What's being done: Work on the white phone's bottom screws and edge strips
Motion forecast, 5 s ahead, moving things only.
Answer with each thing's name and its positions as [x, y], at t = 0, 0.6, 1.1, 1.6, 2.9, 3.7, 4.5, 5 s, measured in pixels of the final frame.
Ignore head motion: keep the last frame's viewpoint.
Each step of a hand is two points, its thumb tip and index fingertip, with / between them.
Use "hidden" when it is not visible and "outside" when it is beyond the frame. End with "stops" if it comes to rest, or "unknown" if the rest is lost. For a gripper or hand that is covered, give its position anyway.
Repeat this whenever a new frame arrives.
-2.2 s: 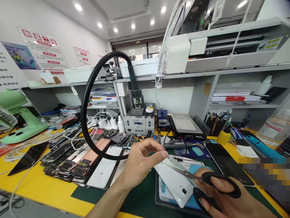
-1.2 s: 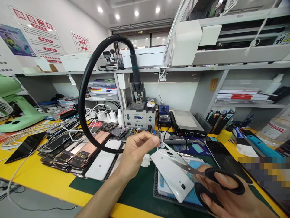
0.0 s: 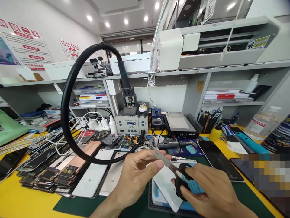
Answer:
white Xiaomi phone: [167, 185] [167, 184] [165, 181] [154, 161] [166, 178] stops
black-handled scissors: [177, 173] [188, 153] [183, 145] [178, 155] hidden hidden hidden hidden
left hand: [163, 161]/[168, 159] [155, 152]/[155, 144] [159, 169]/[154, 160] [147, 147]/[148, 141] [177, 164]/[171, 158] [172, 165]/[171, 161] [173, 165]/[170, 159] [177, 167]/[169, 161]
right hand: [182, 179]/[185, 177] [185, 165]/[193, 167] [187, 154]/[196, 163] [181, 163]/[189, 166] [174, 162]/[176, 159] [182, 152]/[177, 168] [182, 153]/[172, 153] [181, 154]/[173, 153]

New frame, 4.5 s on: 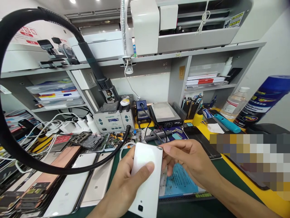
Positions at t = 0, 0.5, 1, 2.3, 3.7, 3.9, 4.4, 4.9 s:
white Xiaomi phone: [146, 179] [147, 181] [147, 182] [148, 184] [148, 184] [147, 184] [147, 186] [149, 186]
left hand: [155, 162]/[154, 154] [160, 164]/[152, 157] [161, 163]/[153, 155] [155, 167]/[158, 154] [155, 163]/[154, 156] [156, 164]/[154, 156] [155, 167]/[156, 160] [157, 168]/[152, 161]
right hand: [165, 147]/[155, 148] [164, 148]/[156, 148] [162, 147]/[154, 149] [163, 152]/[163, 163] [164, 153]/[154, 149] [163, 153]/[154, 149] [164, 152]/[156, 159] [165, 151]/[160, 164]

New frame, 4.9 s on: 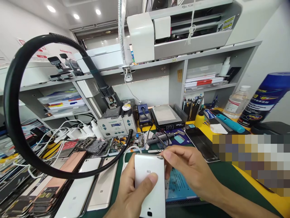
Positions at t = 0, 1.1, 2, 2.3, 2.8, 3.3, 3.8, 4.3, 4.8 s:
white Xiaomi phone: [150, 187] [150, 188] [151, 187] [151, 187] [150, 189] [150, 188] [150, 185] [149, 185] [156, 196]
left hand: [157, 170]/[153, 163] [156, 170]/[154, 158] [155, 165]/[154, 161] [156, 166]/[156, 160] [158, 169]/[156, 164] [158, 174]/[154, 167] [152, 177]/[145, 159] [152, 182]/[146, 162] [155, 196]/[154, 183]
right hand: [164, 153]/[160, 166] [164, 149]/[157, 166] [161, 147]/[159, 167] [162, 147]/[159, 167] [162, 151]/[164, 171] [162, 160]/[165, 176] [163, 153]/[164, 174] [163, 157]/[162, 174] [154, 204]/[147, 193]

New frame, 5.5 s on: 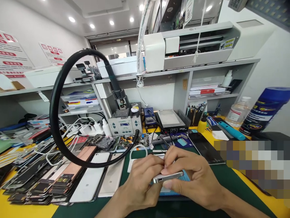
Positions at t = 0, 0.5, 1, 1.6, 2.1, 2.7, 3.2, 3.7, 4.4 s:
white Xiaomi phone: [168, 179] [165, 176] [161, 168] [153, 178] [155, 144] [154, 138] [157, 137] stops
left hand: [159, 180]/[170, 175] [160, 177]/[168, 170] [162, 169]/[163, 166] [163, 161]/[161, 156] [145, 140]/[147, 134] [152, 152]/[156, 141] [162, 158]/[161, 147] [154, 157]/[161, 148] [154, 162]/[161, 148]
right hand: [165, 185]/[163, 179] [168, 182]/[159, 170] [165, 170]/[158, 159] [169, 143]/[162, 161] [159, 155]/[155, 149] [160, 151]/[154, 151] [163, 148]/[155, 151] [164, 146]/[154, 147] [166, 149]/[154, 147]

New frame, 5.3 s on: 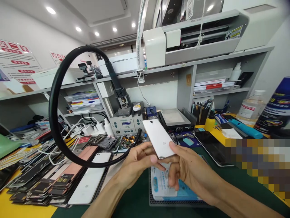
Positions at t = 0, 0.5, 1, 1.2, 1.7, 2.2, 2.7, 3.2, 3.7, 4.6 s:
white Xiaomi phone: [159, 138] [142, 145] [142, 147] [142, 146] [140, 149] [138, 152] [138, 153] [128, 137] [126, 134] [129, 136]
black-handled scissors: hidden hidden hidden hidden hidden hidden hidden [180, 153] [177, 152] [215, 190]
left hand: [159, 158]/[164, 143] [151, 151]/[151, 136] [154, 152]/[147, 134] [154, 152]/[147, 133] [155, 153]/[139, 134] [153, 154]/[144, 138] [154, 156]/[143, 138] [142, 140]/[139, 132] [137, 136]/[137, 132] [137, 141]/[140, 132]
right hand: [168, 144]/[157, 148] [172, 159]/[171, 140] [173, 160]/[171, 155] [172, 158]/[170, 151] [172, 156]/[170, 149] [172, 158]/[171, 149] [172, 160]/[172, 152] [192, 122]/[192, 132] [171, 162]/[181, 160] [220, 177]/[214, 190]

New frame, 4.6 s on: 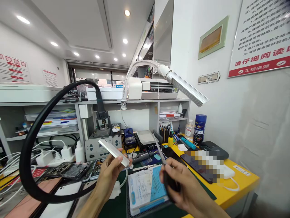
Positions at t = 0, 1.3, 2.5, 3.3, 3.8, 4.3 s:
white Xiaomi phone: [114, 152] [124, 157] [117, 153] [114, 157] [118, 150] [123, 156]
black-handled scissors: [165, 167] [167, 122] [163, 128] stops
metal tweezers: [141, 168] [141, 168] [142, 161] [136, 156] [138, 155] [135, 165]
left hand: [122, 154]/[122, 148] [131, 158]/[131, 154] [124, 153]/[125, 152] [121, 152]/[123, 150] [118, 142]/[125, 144] [123, 149]/[130, 150]
right hand: [168, 162]/[167, 172] [164, 117]/[166, 116] [150, 155]/[151, 156] [138, 153]/[141, 156] [142, 154]/[139, 163] [136, 165]/[136, 178]

